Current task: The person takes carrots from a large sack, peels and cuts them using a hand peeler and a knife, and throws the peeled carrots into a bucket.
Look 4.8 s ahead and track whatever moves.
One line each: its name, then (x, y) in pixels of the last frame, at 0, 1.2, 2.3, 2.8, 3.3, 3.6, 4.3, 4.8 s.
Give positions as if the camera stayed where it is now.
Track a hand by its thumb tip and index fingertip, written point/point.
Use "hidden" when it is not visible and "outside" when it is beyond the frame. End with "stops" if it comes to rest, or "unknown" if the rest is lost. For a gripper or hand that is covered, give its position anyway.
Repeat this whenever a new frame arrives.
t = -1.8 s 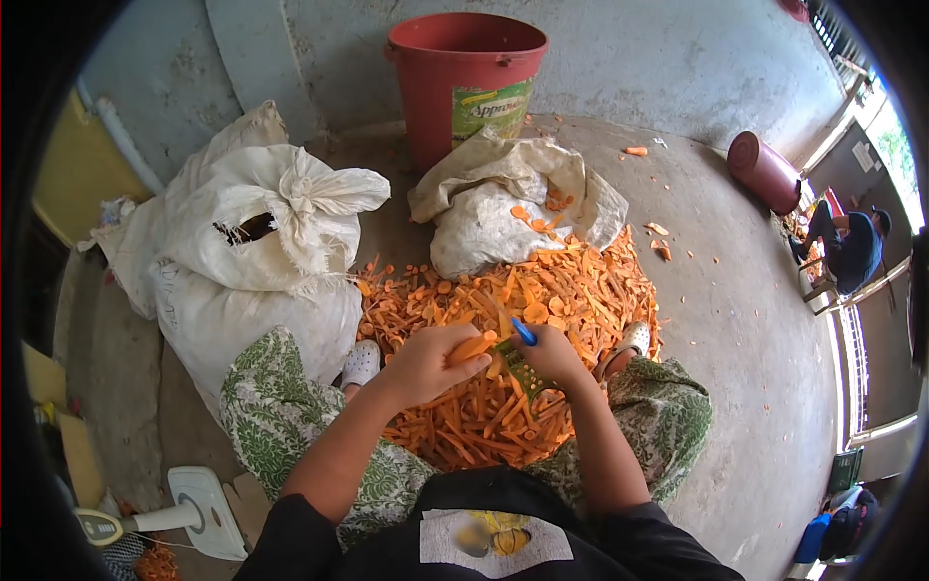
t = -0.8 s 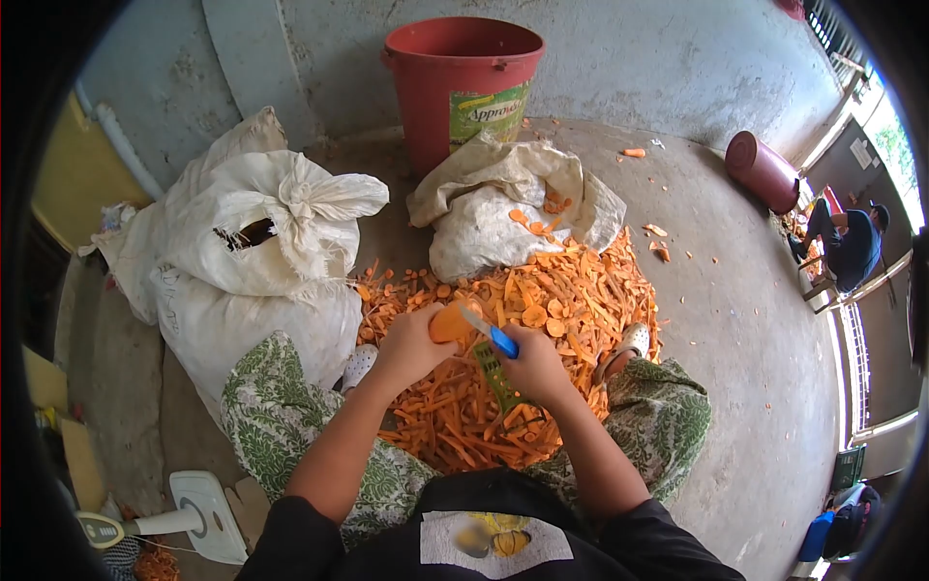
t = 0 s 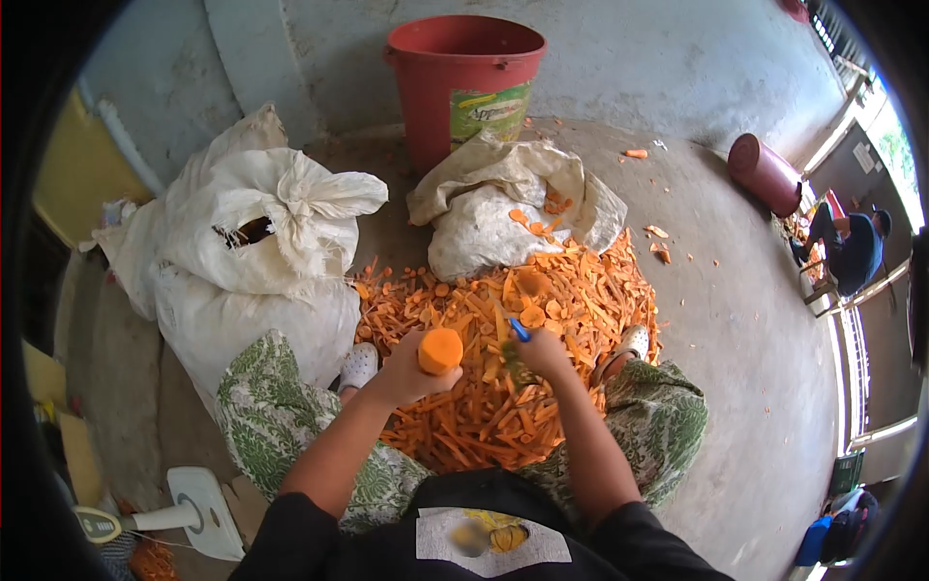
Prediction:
blue-handled knife: (518, 328) (549, 325) (515, 346) (515, 342) (520, 338) (523, 331) (497, 315) (485, 316)
green hand peeler: (515, 363) (560, 381) (539, 397) (537, 395) (538, 389) (537, 379) (506, 356) (495, 354)
right hand: (511, 342)/(512, 354) (550, 344)/(560, 353) (525, 361)/(531, 360) (525, 361)/(529, 357) (527, 355)/(532, 354) (527, 347)/(531, 346) (499, 329)/(508, 328) (488, 328)/(496, 327)

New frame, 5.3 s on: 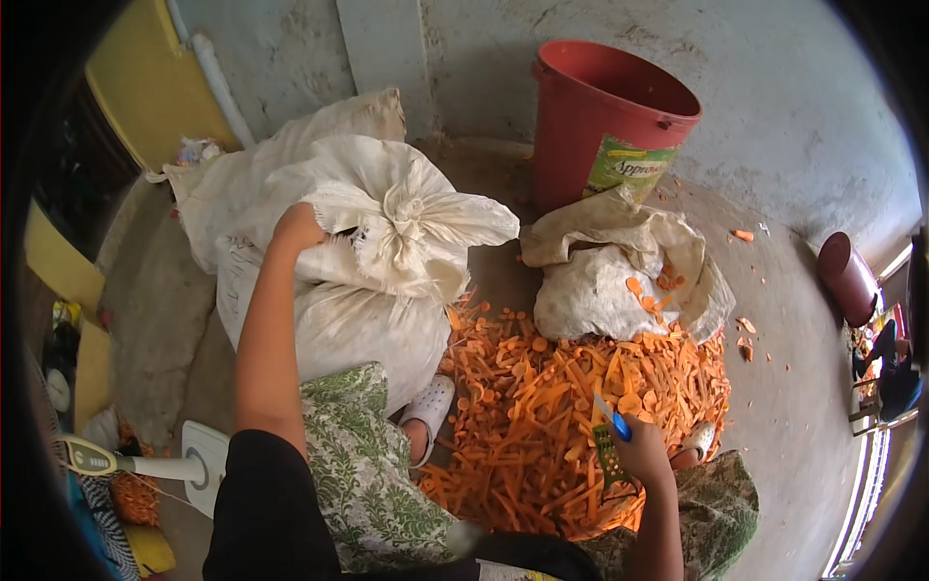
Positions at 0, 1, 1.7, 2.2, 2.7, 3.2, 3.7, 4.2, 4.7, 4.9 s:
blue-handled knife: (614, 417) (685, 455) (696, 453) (730, 432) (737, 431) (745, 428) (694, 427) (659, 454) (657, 467) (660, 454)
green hand peeler: (611, 459) (621, 485) (637, 474) (689, 433) (702, 428) (710, 425) (655, 437) (612, 475) (611, 483) (615, 471)
left hand: (318, 237)/(316, 215) (601, 470)/(621, 479) (598, 467)/(612, 483) (600, 474)/(610, 496) (606, 491)/(607, 512) (607, 495)/(609, 518) (607, 482)/(613, 501) (597, 462)/(613, 480) (594, 467)/(607, 485) (603, 470)/(613, 486)
right hand: (615, 432)/(619, 429) (661, 453)/(642, 470) (682, 443)/(661, 458) (720, 418)/(700, 432) (731, 418)/(715, 420) (739, 413)/(720, 413) (685, 423)/(678, 421) (649, 447)/(639, 451) (647, 457)/(642, 460) (646, 448)/(646, 451)

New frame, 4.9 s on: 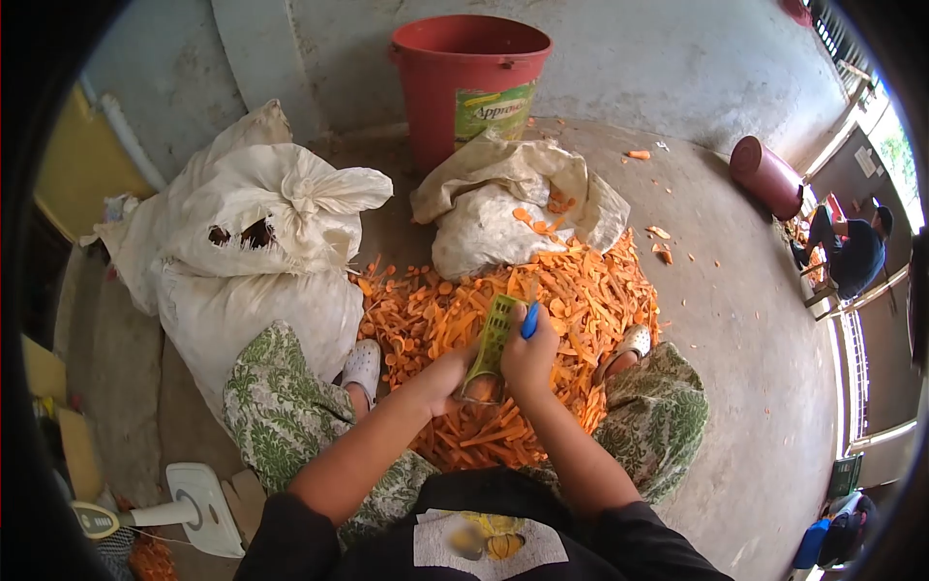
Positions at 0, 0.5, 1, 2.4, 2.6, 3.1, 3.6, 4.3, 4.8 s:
blue-handled knife: (531, 317) (541, 316) (605, 291) (621, 289) (530, 330) (572, 310) (618, 295) (545, 325) (510, 343)
green hand peeler: (492, 341) (495, 340) (559, 302) (565, 306) (488, 353) (515, 336) (575, 301) (535, 363) (516, 384)
carrot: (480, 385) (484, 383) (488, 374) (489, 377) (477, 395) (482, 389) (493, 375) (461, 346) (468, 349)
left hand: (483, 345)/(501, 361) (471, 341)/(496, 352) (483, 352)/(500, 376) (483, 356)/(501, 379) (480, 350)/(503, 370) (486, 355)/(503, 378) (481, 358)/(502, 380) (475, 367)/(470, 345) (469, 367)/(459, 350)
right hand: (512, 313)/(517, 317) (523, 305)/(519, 326) (587, 278)/(573, 291) (594, 285)/(577, 295) (512, 317)/(509, 331) (546, 302)/(537, 311) (607, 280)/(589, 286) (534, 333)/(525, 331) (509, 353)/(519, 359)

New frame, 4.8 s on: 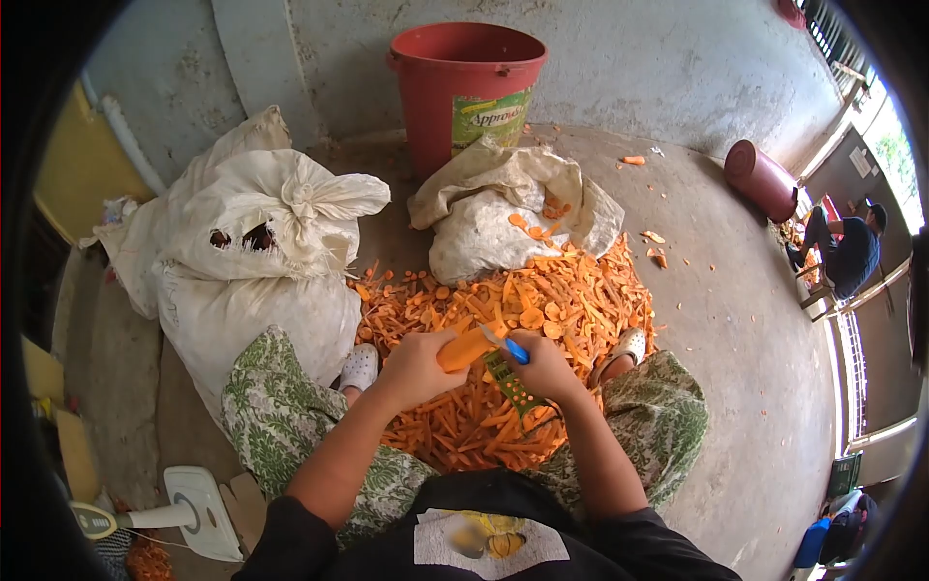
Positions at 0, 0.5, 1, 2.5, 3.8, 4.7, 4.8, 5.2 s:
blue-handled knife: (507, 344) (505, 336) (504, 328) (494, 361) (578, 303) (698, 296) stops
green hand peeler: (512, 383) (479, 412) (490, 378) (511, 406) (559, 343) (659, 317) stops
carrot: (466, 349) (475, 355) (468, 351) (475, 376) hidden hidden hidden hidden
left hand: (466, 367)/(457, 350) (490, 373)/(486, 342) (459, 376)/(459, 348) (471, 387)/(471, 364) (260, 260)/(258, 264) (241, 268)/(235, 269) stops
right hand: (506, 354)/(515, 360) (456, 363)/(444, 353) (499, 333)/(497, 334) (503, 372)/(511, 378) (561, 318)/(562, 331) (680, 294)/(675, 296) stops

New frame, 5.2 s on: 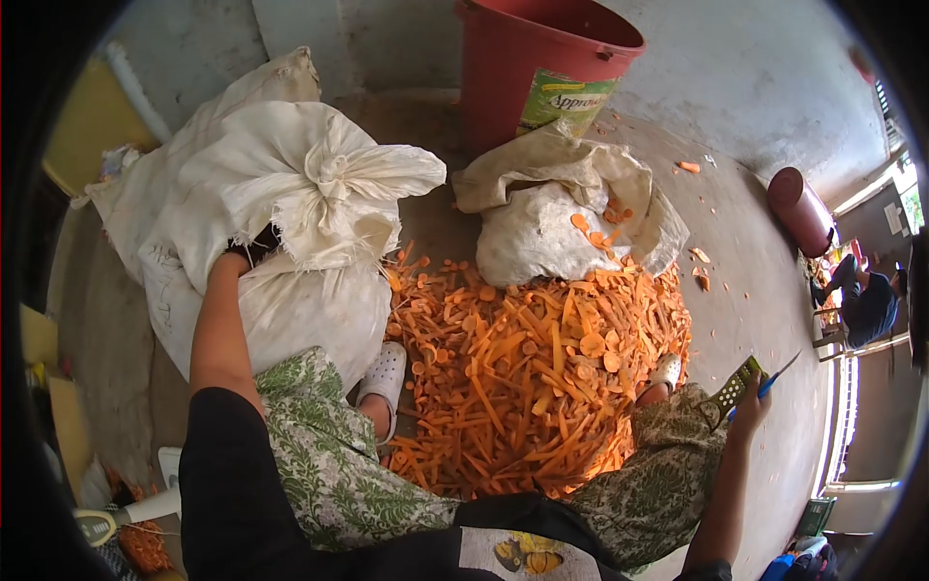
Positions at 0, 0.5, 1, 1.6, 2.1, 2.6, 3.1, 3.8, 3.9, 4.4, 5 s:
blue-handled knife: (774, 378) (771, 377) (765, 373) (758, 364) (755, 366) (758, 370) (757, 382) (776, 380) (754, 369) (688, 385) (701, 380)
green hand peeler: (733, 389) (730, 389) (726, 386) (720, 381) (718, 381) (721, 385) (721, 395) (710, 416) (693, 397) (626, 418) (640, 403)
carrot: hidden hidden hidden hidden hidden hidden (261, 210) (561, 381) (582, 407) (579, 462) (575, 444)
left hand: (248, 244)/(241, 245) (239, 244)/(235, 247) (274, 189)/(266, 204) (236, 228)/(228, 240) (232, 230)/(225, 242) (254, 235)/(243, 245) (226, 202)/(244, 223) (554, 410)/(577, 377) (576, 429)/(595, 398) (587, 405)/(613, 418) (580, 411)/(602, 432)
right hand: (758, 373)/(750, 373) (753, 368)/(745, 377) (750, 366)/(741, 380) (740, 363)/(734, 376) (739, 362)/(732, 376) (741, 367)/(733, 374) (744, 376)/(736, 384) (745, 381)/(728, 389) (726, 363)/(709, 377) (665, 379)/(653, 409) (678, 372)/(659, 382)

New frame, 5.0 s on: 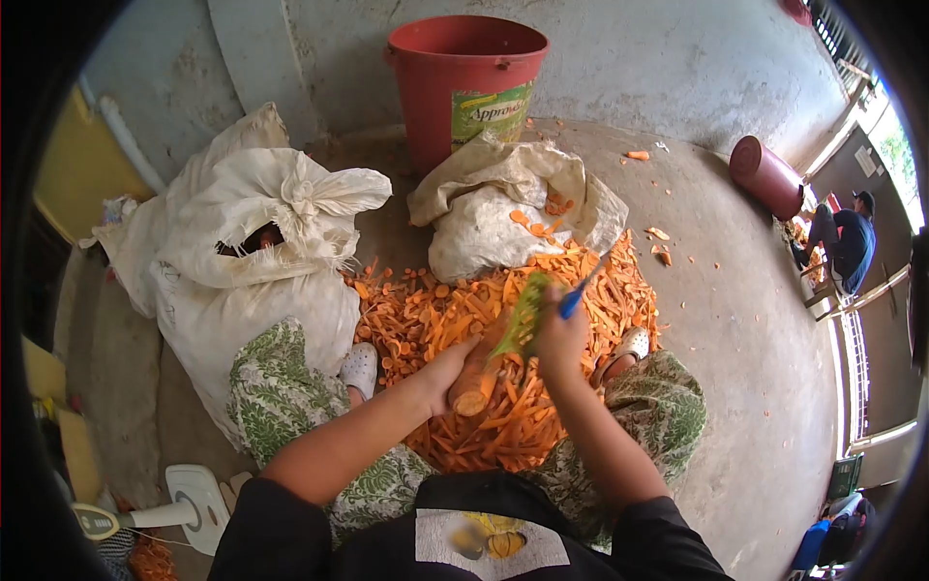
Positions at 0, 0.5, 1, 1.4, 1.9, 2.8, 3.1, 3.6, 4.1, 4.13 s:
blue-handled knife: (579, 290) (532, 296) (622, 287) (530, 309) (546, 302) (514, 321) (619, 282) (531, 313) (509, 334) (509, 334)
green hand peeler: (521, 318) (493, 338) (576, 292) (491, 338) (493, 332) (477, 351) (581, 289) (494, 341) (473, 358) (473, 358)
carrot: (480, 370) (477, 384) (475, 360) (481, 394) (474, 384) (475, 395) (495, 392) (474, 396) (470, 404) (470, 403)
left hand: (479, 339)/(505, 358) (485, 341)/(505, 361) (466, 336)/(487, 361) (483, 348)/(503, 367) (474, 340)/(497, 359) (475, 346)/(494, 360) (491, 368)/(504, 394) (482, 357)/(500, 376) (482, 354)/(495, 369) (481, 355)/(494, 369)
right hand: (549, 283)/(538, 299) (514, 303)/(518, 318) (606, 275)/(593, 284) (517, 303)/(514, 320) (522, 295)/(514, 314) (497, 312)/(499, 327) (607, 272)/(593, 281) (521, 305)/(517, 313) (493, 324)/(496, 327) (494, 326)/(497, 326)

